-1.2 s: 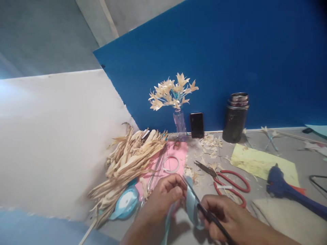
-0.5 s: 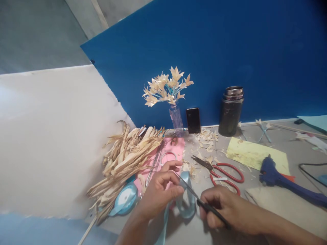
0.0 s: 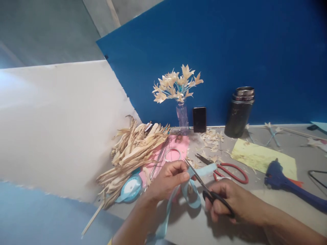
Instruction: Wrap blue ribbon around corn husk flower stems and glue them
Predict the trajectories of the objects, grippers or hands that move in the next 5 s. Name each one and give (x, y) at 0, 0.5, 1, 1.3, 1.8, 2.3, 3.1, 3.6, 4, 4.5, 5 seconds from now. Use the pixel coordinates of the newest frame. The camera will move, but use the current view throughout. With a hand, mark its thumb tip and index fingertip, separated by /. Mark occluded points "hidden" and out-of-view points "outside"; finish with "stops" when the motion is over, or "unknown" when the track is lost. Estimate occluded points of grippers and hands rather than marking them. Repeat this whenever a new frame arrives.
black-handled scissors: (208, 193) (210, 185) (211, 183) (210, 182) (199, 196) (199, 197) hidden hidden (211, 192) hidden hidden
long light blue ribbon: (190, 191) (193, 187) (195, 182) (195, 183) (153, 157) (160, 166) (160, 166) (160, 166) hidden hidden hidden
cut piece of light blue ribbon: hidden hidden hidden hidden (175, 189) (182, 168) (209, 187) (211, 173) (211, 151) (251, 152) (248, 151)
left hand: (191, 175)/(184, 179) (191, 171)/(190, 179) (191, 171)/(191, 180) (195, 178)/(193, 187) (146, 136)/(146, 139) (190, 150)/(185, 142) unknown
right hand: (208, 209)/(208, 213) (221, 197)/(213, 208) (217, 190)/(215, 204) (224, 177)/(222, 198) (209, 214)/(207, 205) (212, 211)/(210, 204) (209, 171)/(211, 178) (230, 157)/(229, 161) (293, 189)/(296, 185) (287, 184)/(287, 182) (301, 185)/(299, 183)

